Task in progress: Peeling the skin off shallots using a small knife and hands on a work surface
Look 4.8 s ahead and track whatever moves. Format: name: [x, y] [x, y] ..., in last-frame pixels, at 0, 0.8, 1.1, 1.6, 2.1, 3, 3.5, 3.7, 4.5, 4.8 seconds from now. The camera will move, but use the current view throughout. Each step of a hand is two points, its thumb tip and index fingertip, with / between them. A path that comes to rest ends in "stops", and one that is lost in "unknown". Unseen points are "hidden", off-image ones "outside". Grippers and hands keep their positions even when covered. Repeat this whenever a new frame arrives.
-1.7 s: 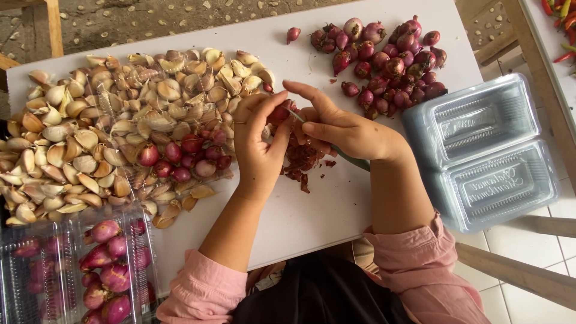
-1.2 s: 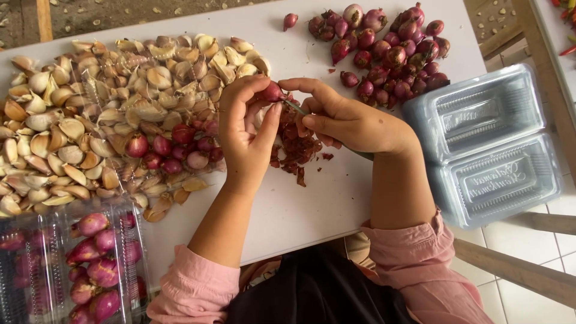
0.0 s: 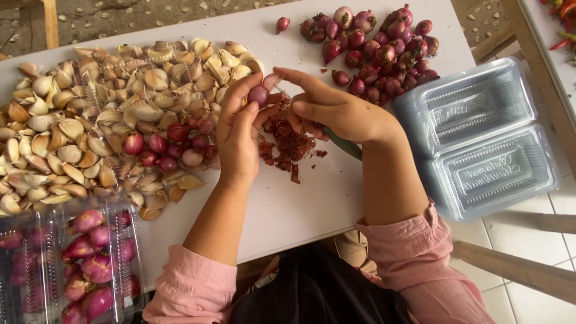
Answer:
small green-handled knife: [324, 129] [320, 122] [319, 122] [322, 121] [309, 123] [317, 112] [312, 119] [309, 120] [329, 112] [328, 109]
small purple shallot: [258, 95] [261, 89] [262, 89] [263, 87] [266, 97] [268, 96] [269, 97] [265, 97] [244, 111] [136, 164]
left hand: [253, 104]/[259, 77] [261, 94]/[261, 73] [265, 96]/[261, 77] [255, 88]/[260, 72] [249, 92]/[261, 81] [262, 96]/[259, 86] [262, 93]/[260, 83] [257, 91]/[257, 75] [245, 116]/[234, 90] [143, 161]/[126, 155]
right hand: [297, 106]/[275, 74] [298, 105]/[275, 86] [294, 104]/[273, 85] [300, 104]/[279, 68] [287, 105]/[263, 79] [304, 91]/[285, 48] [290, 105]/[267, 81] [287, 104]/[265, 81] [296, 94]/[288, 98] [297, 94]/[286, 90]

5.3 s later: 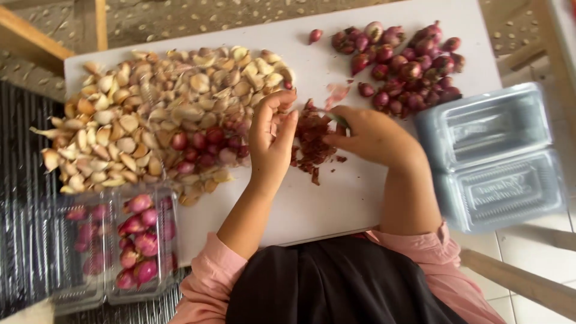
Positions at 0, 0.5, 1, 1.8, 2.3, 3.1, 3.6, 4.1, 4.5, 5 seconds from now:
small green-handled knife: [342, 121] [347, 126] [349, 130] [362, 97] [365, 84] [387, 79] [390, 83] [372, 115] [342, 144] [337, 131]
small purple shallot: [365, 89] [365, 89] [365, 89] hidden hidden [369, 77] [361, 79] [329, 102] [301, 86] [299, 86]
pile of shallot skins: [313, 142] [318, 145] [319, 137] [316, 141] [319, 141] [317, 122] [321, 116] [311, 125] stops
left hand: [294, 111]/[293, 98] [313, 100]/[325, 91] [325, 122]/[337, 106] [318, 112]/[311, 114] [315, 114]/[317, 110] [318, 148]/[326, 128] [329, 121]/[334, 115] [329, 113]/[323, 93] [301, 99]/[294, 78] [296, 97]/[298, 75]
right hand: [324, 139]/[329, 121] [328, 138]/[337, 98] [337, 146]/[340, 102] [342, 115]/[354, 99] [365, 99]/[371, 87] [371, 86]/[378, 73] [361, 89]/[370, 78] [334, 111]/[334, 99] [327, 120]/[309, 77] [323, 111]/[306, 78]

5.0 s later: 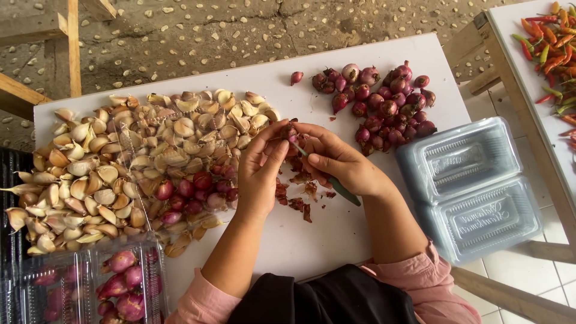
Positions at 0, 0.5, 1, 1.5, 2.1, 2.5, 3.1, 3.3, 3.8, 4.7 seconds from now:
small green-handled knife: [328, 176] [323, 174] [325, 170] [325, 174] [324, 175] [322, 173] [324, 174] [331, 177] [331, 179] [333, 154]
left hand: [285, 144]/[286, 122] [285, 141]/[283, 125] [282, 138]/[286, 127] [279, 139]/[282, 127] [280, 140]/[278, 126] [282, 142]/[276, 127] [286, 143]/[279, 128] [283, 140]/[285, 123] [283, 146]/[279, 126] [296, 148]/[283, 133]
right hand: [312, 156]/[294, 125] [312, 151]/[296, 128] [313, 152]/[298, 134] [311, 157]/[295, 137] [312, 159]/[295, 132] [312, 156]/[294, 132] [310, 152]/[295, 131] [316, 153]/[298, 132] [313, 153]/[296, 131] [320, 167]/[312, 139]

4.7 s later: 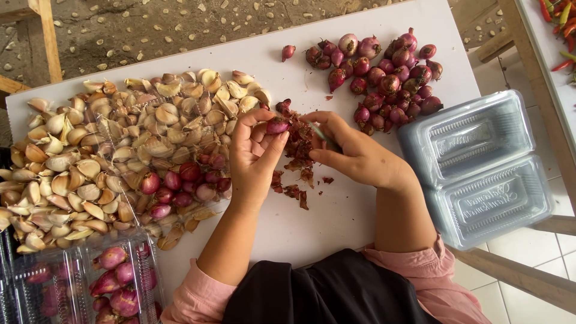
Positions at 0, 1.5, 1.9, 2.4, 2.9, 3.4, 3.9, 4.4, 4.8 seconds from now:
small green-handled knife: [328, 140] [329, 158] [335, 159] [331, 158] [338, 155] [340, 137] [325, 153] [341, 154] [339, 152]
small purple shallot: [277, 126] [275, 126] [280, 124] [281, 129] [277, 126] [280, 120] [281, 125] [281, 123] [294, 136]
left hand: [286, 134]/[272, 119] [280, 132]/[272, 115] [279, 131]/[278, 111] [284, 135]/[275, 121] [274, 132]/[270, 115] [278, 132]/[273, 112] [286, 134]/[274, 121] [284, 131]/[281, 111] [298, 137]/[303, 122]
right hand: [313, 154]/[305, 124] [314, 145]/[294, 124] [320, 141]/[301, 110] [316, 143]/[297, 121] [325, 137]/[308, 111] [333, 129]/[320, 101] [318, 149]/[294, 128] [327, 138]/[310, 113] [326, 137]/[312, 109]

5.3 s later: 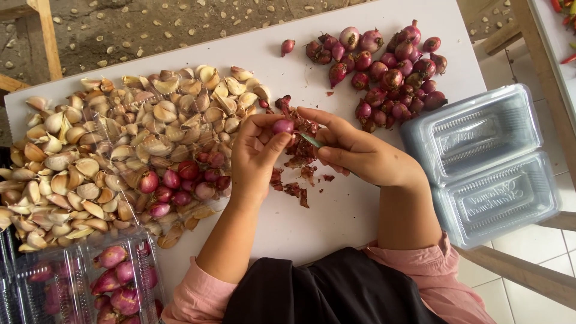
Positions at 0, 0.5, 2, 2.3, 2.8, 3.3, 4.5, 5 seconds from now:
small green-handled knife: [320, 147] [333, 137] [331, 132] [322, 137] [316, 146] [317, 143] [315, 138] [316, 145]
left hand: [289, 133]/[283, 120] [288, 128]/[288, 104] [282, 128]/[279, 117] [282, 127]/[282, 115] [283, 128]/[278, 110] [288, 131]/[278, 118] stops
right hand: [325, 149]/[302, 112] [327, 135]/[310, 109] [316, 141]/[318, 131] [312, 141]/[302, 102] [322, 148]/[300, 117] [316, 143]/[296, 124] [318, 140]/[300, 124] [320, 147]/[297, 118]

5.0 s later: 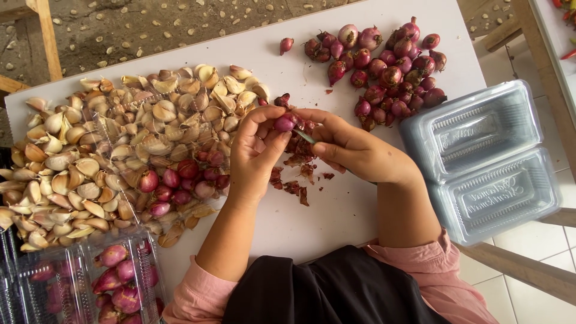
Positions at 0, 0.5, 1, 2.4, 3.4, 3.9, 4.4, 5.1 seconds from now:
small green-handled knife: [315, 142] [312, 137] [309, 141] [325, 158] [318, 137] [345, 132] [334, 126] [314, 95]
small purple shallot: [284, 124] [283, 125] [277, 128] [286, 127] [273, 123] [242, 139] [135, 187] [345, 137]
left hand: [288, 133]/[280, 117] [289, 133]/[283, 115] [286, 130]/[273, 115] [290, 136]/[278, 121] [269, 135]/[274, 109] [250, 146]/[242, 123] [144, 196]/[129, 177] [334, 141]/[344, 136]
right hand: [318, 145]/[296, 115] [314, 139]/[298, 123] [306, 142]/[288, 117] [309, 147]/[289, 112] [309, 139]/[305, 111] [314, 132]/[313, 122] [310, 132]/[309, 128] [326, 125]/[318, 122]

